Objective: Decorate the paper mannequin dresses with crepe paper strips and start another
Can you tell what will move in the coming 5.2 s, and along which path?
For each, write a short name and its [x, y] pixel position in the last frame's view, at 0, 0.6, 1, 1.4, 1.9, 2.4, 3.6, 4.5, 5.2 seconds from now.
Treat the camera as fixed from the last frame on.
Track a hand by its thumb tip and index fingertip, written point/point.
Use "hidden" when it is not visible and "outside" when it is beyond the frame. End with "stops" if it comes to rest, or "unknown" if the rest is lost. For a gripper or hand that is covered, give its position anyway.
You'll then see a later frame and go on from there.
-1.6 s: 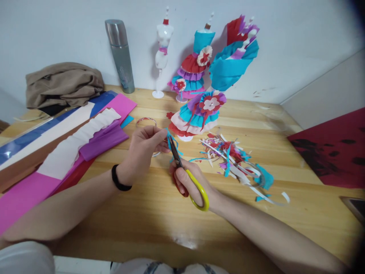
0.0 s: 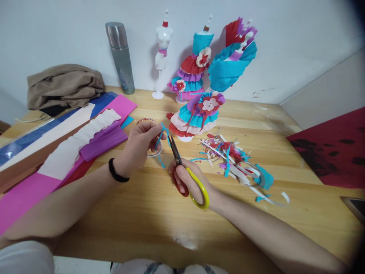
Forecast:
scissors with red and yellow handles: [185, 172] [170, 194] [162, 190] [164, 191] [166, 190] stops
blue crepe paper strip: [163, 131] [159, 131] [161, 131] [167, 138] [175, 150] [180, 149] [183, 146] [184, 147] [185, 144]
left hand: [168, 127]/[162, 138] [165, 123]/[159, 133] [167, 125]/[161, 136] [174, 132]/[165, 142] [180, 144]/[173, 154] [179, 151]/[176, 160] [175, 143]/[172, 156] [175, 150]/[160, 159] [168, 144]/[159, 152]
right hand: [174, 165]/[171, 175] [159, 203]/[167, 188] [170, 196]/[157, 178] [169, 184]/[168, 184] [175, 159]/[175, 156] [185, 145]/[188, 148] [191, 145]/[192, 149] [196, 143]/[196, 147] [197, 142]/[199, 147]

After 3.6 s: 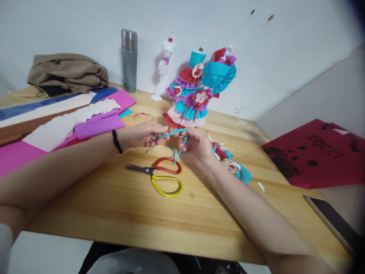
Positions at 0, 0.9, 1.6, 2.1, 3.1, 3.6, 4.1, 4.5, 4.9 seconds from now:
blue crepe paper strip: [177, 132] [178, 132] [179, 130] [179, 129] [180, 129] [186, 131] [182, 131] [176, 136] [173, 132]
thin blue crepe paper sliver: hidden [151, 144] [150, 143] [149, 142] [148, 140] [150, 144] [153, 148] [154, 152] [154, 152]
left hand: [170, 129]/[166, 139] [170, 133]/[155, 139] [164, 129]/[155, 133] [160, 128]/[156, 131] [156, 127]/[154, 130] [161, 138]/[156, 139] [166, 146]/[157, 143] [171, 138]/[176, 133] [163, 127]/[161, 127]
right hand: [184, 130]/[185, 135] [188, 131]/[188, 135] [190, 130]/[191, 135] [192, 130]/[192, 134] [193, 129]/[193, 134] [190, 128]/[190, 132] [182, 130]/[182, 133] [178, 134]/[175, 139] [173, 133]/[171, 141]

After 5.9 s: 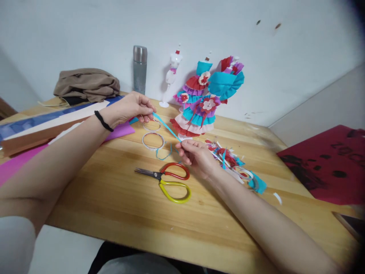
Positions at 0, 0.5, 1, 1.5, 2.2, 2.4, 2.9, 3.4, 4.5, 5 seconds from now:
scissors with red and yellow handles: [165, 179] [165, 179] [165, 179] [165, 179] [165, 179] [165, 179] [167, 179] [206, 138] [187, 151] [188, 150]
blue crepe paper strip: [168, 128] [167, 127] [175, 136] [183, 145] [179, 141] [175, 135] [175, 128] [176, 128] [176, 136] [176, 136]
left hand: [155, 113]/[154, 114] [154, 115]/[155, 113] [171, 126]/[176, 125] [175, 127]/[177, 139] [179, 137]/[174, 139] [173, 130]/[170, 131] [175, 125]/[171, 127] [175, 125]/[172, 127] [174, 132]/[173, 134] [174, 132]/[174, 134]
right hand: [178, 143]/[177, 148] [180, 141]/[179, 146] [177, 147]/[180, 137] [178, 143]/[182, 148] [178, 143]/[180, 146] [182, 143]/[181, 143] [186, 181]/[168, 179] [200, 141]/[186, 142] [176, 151]/[184, 159] [177, 148]/[186, 158]

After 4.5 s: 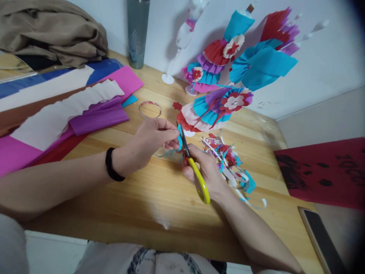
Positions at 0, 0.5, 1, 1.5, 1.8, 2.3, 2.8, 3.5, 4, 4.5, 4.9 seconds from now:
scissors with red and yellow handles: [192, 164] [193, 163] [194, 162] [196, 159] [197, 159] [195, 162] [192, 162] [195, 155] [207, 151] [204, 152] [204, 152]
blue crepe paper strip: [180, 142] [180, 141] [180, 140] [180, 138] [181, 136] [180, 135] [179, 134] [180, 133] [184, 142] stops
left hand: [178, 133]/[178, 140] [179, 133]/[179, 140] [179, 133]/[178, 140] [180, 136]/[179, 141] [181, 130]/[179, 139] [180, 128]/[177, 136] [179, 129]/[177, 135] [181, 128]/[176, 135] [187, 136]/[177, 142] [182, 138]/[181, 142] [187, 146]/[179, 139]
right hand: [180, 170]/[186, 166] [181, 167]/[188, 166] [177, 161]/[185, 165] [184, 156]/[182, 160] [189, 160]/[182, 156] [183, 164]/[186, 165] [176, 163]/[183, 163] [179, 154]/[184, 156] [182, 156]/[194, 137] [187, 157]/[186, 137] [188, 154]/[182, 135]

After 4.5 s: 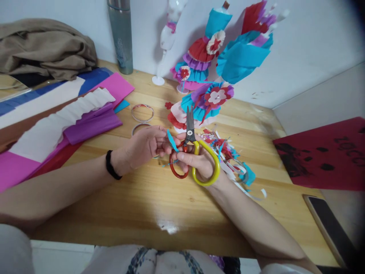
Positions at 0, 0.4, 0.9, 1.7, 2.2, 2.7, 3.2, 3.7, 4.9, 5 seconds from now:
scissors with red and yellow handles: [192, 149] [193, 149] [192, 149] [192, 148] [191, 149] [188, 149] [186, 153] [183, 155] [181, 158] [181, 159]
blue crepe paper strip: [173, 142] [173, 142] [175, 147] [174, 147] [172, 145] [169, 138] [169, 135] [167, 134] [162, 132] [161, 132]
left hand: [170, 137]/[170, 141] [176, 145]/[168, 139] [177, 144]/[168, 139] [173, 145]/[174, 140] [171, 133]/[168, 132] [168, 130]/[164, 130] [164, 126]/[163, 130] [165, 121]/[163, 129] [160, 116]/[157, 118] [160, 116]/[158, 118]

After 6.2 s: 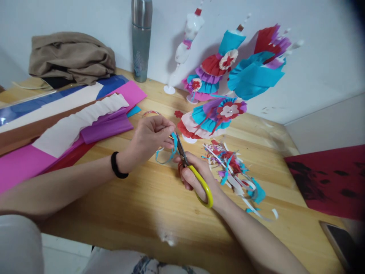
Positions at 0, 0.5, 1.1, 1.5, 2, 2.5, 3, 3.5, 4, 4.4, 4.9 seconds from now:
scissors with red and yellow handles: [190, 169] [189, 169] [189, 169] [188, 168] [177, 185] [168, 198] [171, 194] stops
blue crepe paper strip: [175, 145] [175, 144] [175, 145] [174, 144] [169, 133] [171, 132] [186, 156] [236, 116] [239, 91] [249, 97] [229, 117]
left hand: [176, 129]/[172, 130] [174, 127]/[172, 130] [175, 129]/[173, 130] [174, 129]/[172, 130] [167, 116]/[167, 117] [168, 116]/[168, 118] [198, 137]/[183, 138] [210, 97]/[201, 101] [234, 66]/[232, 66] [242, 66]/[241, 66] [239, 114]/[237, 116]
right hand: [179, 169]/[174, 164] [173, 166]/[174, 166] [177, 165]/[173, 168] [173, 164]/[174, 169] [160, 189]/[168, 182] [178, 205]/[161, 188] [177, 178]/[174, 155] [273, 125]/[255, 133] [270, 95]/[255, 110] [263, 103]/[245, 118] [277, 107]/[257, 120]

